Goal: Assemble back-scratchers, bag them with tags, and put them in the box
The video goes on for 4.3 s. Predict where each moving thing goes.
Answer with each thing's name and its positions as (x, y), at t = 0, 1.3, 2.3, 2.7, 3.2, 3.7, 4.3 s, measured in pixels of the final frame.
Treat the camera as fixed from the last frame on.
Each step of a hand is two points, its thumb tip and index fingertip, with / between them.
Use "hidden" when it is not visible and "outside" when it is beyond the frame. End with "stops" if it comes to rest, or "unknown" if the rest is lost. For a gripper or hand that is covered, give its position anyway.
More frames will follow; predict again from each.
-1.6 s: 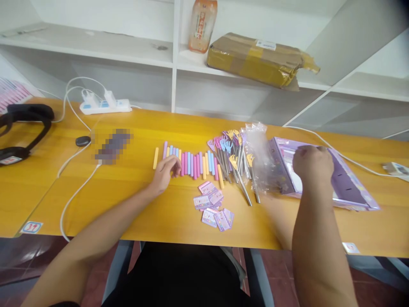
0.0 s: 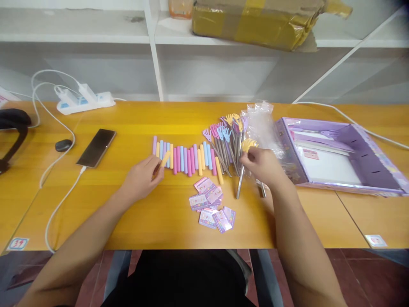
yellow handle grip: (165, 159) (178, 179) (177, 178) (175, 179) (177, 185) (180, 189) (180, 189)
telescopic scratcher with yellow claw: (243, 169) (210, 161) (210, 162) (205, 163) (208, 170) (206, 176) (204, 177)
left hand: (161, 168)/(157, 172) (171, 185)/(170, 188) (167, 182)/(173, 181) (166, 184)/(173, 181) (168, 190)/(176, 188) (172, 195)/(180, 192) (174, 195)/(182, 191)
right hand: (241, 155)/(251, 163) (241, 144)/(233, 157) (242, 147)/(231, 159) (241, 150)/(225, 155) (231, 159)/(212, 162) (222, 169)/(204, 175) (218, 171)/(200, 181)

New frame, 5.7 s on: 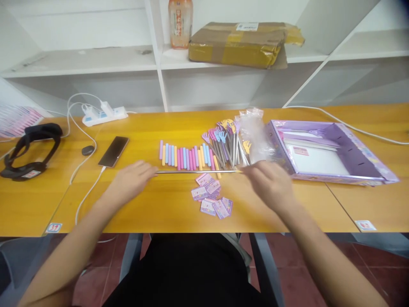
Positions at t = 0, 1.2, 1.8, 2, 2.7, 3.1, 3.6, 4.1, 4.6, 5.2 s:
yellow handle grip: (146, 172) (149, 188) (181, 189) (180, 189) (117, 184) (120, 184) (181, 193) (178, 198) (119, 192) (129, 191)
telescopic scratcher with yellow claw: (204, 171) (216, 184) (207, 188) (206, 189) (219, 185) (219, 185) (207, 194) (205, 200) (234, 201) (230, 191)
left hand: (152, 174)/(155, 173) (153, 190)/(154, 188) (183, 190)/(180, 191) (176, 190)/(175, 193) (110, 180)/(110, 188) (119, 183)/(116, 190) (175, 195)/(177, 199) (171, 198)/(174, 203) (114, 192)/(110, 198) (126, 192)/(124, 198)
right hand: (252, 173)/(244, 174) (273, 181)/(265, 182) (216, 187)/(213, 189) (216, 189)/(211, 190) (311, 183)/(311, 185) (307, 183)/(301, 180) (217, 198)/(208, 195) (215, 200)/(208, 198) (340, 212)/(332, 210) (310, 189)/(315, 190)

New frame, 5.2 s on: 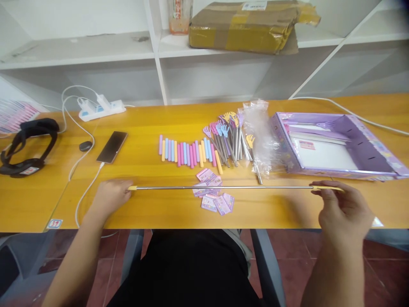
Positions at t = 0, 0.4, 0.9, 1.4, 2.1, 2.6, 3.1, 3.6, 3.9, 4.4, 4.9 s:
yellow handle grip: (128, 188) (182, 184) (182, 164) (177, 164) (178, 165) (182, 169) (182, 168) (185, 166) (190, 168) (230, 180) (226, 184)
telescopic scratcher with yellow claw: (231, 188) (213, 185) (206, 152) (192, 145) (194, 148) (197, 148) (194, 147) (198, 149) (206, 150) (209, 159) (200, 170)
clear plastic sleeve bag: hidden hidden hidden (257, 132) (263, 146) (270, 82) (187, 214) (150, 179) (155, 157) (143, 146) (158, 150)
left hand: (125, 189)/(124, 194) (177, 185)/(179, 188) (187, 168)/(182, 172) (181, 163)/(182, 171) (181, 164)/(182, 172) (187, 173)/(190, 174) (191, 180)/(193, 167) (184, 167)/(188, 179) (186, 169)/(193, 180) (172, 157)/(179, 158) (176, 159)/(183, 161)
right hand: (317, 185)/(321, 186) (225, 186)/(215, 184) (220, 150)/(221, 145) (253, 141)/(267, 136) (270, 143)/(269, 140) (220, 154)/(210, 154) (197, 178)/(192, 180) (206, 158)/(201, 161) (202, 158)/(195, 156) (215, 157)/(214, 161) (202, 167)/(203, 169)

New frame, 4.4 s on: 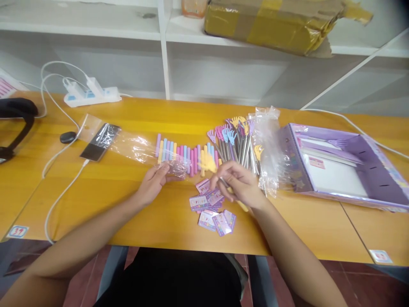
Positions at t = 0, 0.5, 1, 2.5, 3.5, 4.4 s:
yellow handle grip: (239, 202) (233, 206) (216, 195) (176, 175) (172, 170) (182, 178)
telescopic scratcher with yellow claw: (215, 172) (202, 182) (187, 174) (142, 156) (147, 144) (169, 146)
clear plastic sleeve bag: (135, 148) (153, 154) (142, 144) (150, 158) (159, 156) (172, 155)
left hand: (170, 165)/(178, 165) (174, 167)/(182, 169) (171, 163)/(174, 164) (181, 173)/(185, 175) (182, 177)/(183, 181) (193, 197)/(192, 191)
right hand: (222, 171)/(221, 175) (206, 180)/(205, 182) (204, 184)/(201, 174) (197, 187)/(205, 182) (202, 186)/(194, 177) (190, 191)/(195, 191)

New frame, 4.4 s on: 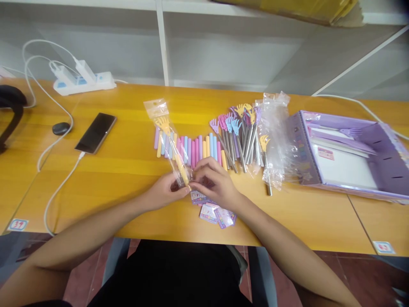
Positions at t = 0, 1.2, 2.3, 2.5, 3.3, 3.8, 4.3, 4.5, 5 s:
yellow handle grip: (182, 171) (178, 223) (178, 249) (179, 252) (178, 255) (179, 255) (180, 255) stops
telescopic scratcher with yellow claw: (168, 136) (174, 183) (182, 208) (181, 212) (181, 215) (185, 214) (189, 216) stops
clear plastic sleeve bag: (171, 147) (177, 201) (181, 219) (182, 223) (181, 226) (184, 223) (187, 225) stops
purple paper tag: hidden (207, 179) (208, 178) (207, 178) (205, 181) (199, 170) (200, 170) (200, 170) (197, 180)
left hand: (194, 190)/(192, 184) (179, 168)/(181, 166) (185, 175)/(188, 167) (183, 170)/(185, 171) (187, 177)/(185, 173) (193, 187)/(195, 168) (195, 198)/(199, 164) stops
right hand: (191, 185)/(196, 184) (207, 226)/(209, 218) (213, 181)/(211, 174) (214, 180)/(210, 174) (210, 182)/(212, 181) (206, 169)/(205, 167) (205, 169)/(199, 161) (204, 170)/(203, 160) (201, 177)/(195, 171)

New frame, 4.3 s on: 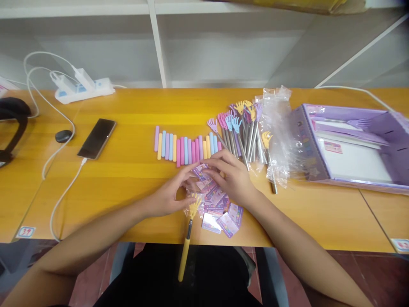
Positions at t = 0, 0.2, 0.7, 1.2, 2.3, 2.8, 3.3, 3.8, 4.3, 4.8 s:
yellow handle grip: (184, 259) (184, 260) (185, 261) (184, 261) (184, 261) (183, 263) (182, 259) (208, 219) (261, 170) (323, 158)
telescopic scratcher with yellow claw: (191, 218) (192, 219) (193, 220) (191, 220) (192, 220) (192, 222) (191, 222) (188, 183) (253, 125) (316, 131)
clear plastic sleeve bag: (189, 228) (190, 229) (191, 229) (190, 229) (190, 230) (190, 231) (189, 231) (195, 197) (256, 138) (318, 139)
purple paper tag: (201, 171) (200, 172) (198, 182) (196, 184) (196, 185) (194, 185) (197, 187) (169, 155) (247, 84) hidden
left hand: (197, 200)/(199, 164) (196, 201)/(197, 165) (195, 200)/(199, 166) (195, 201)/(199, 165) (195, 197)/(199, 175) (194, 187)/(197, 181) (198, 201)/(198, 182) (178, 165)/(171, 155) (176, 165)/(178, 165) (180, 170)/(181, 172)
right hand: (206, 170)/(200, 162) (205, 171)/(203, 161) (202, 178)/(195, 172) (204, 181)/(193, 177) (200, 185)/(191, 181) (199, 190)/(191, 188) (209, 179)/(207, 182) (196, 204)/(196, 197) (254, 144)/(250, 134) (320, 139)/(313, 143)

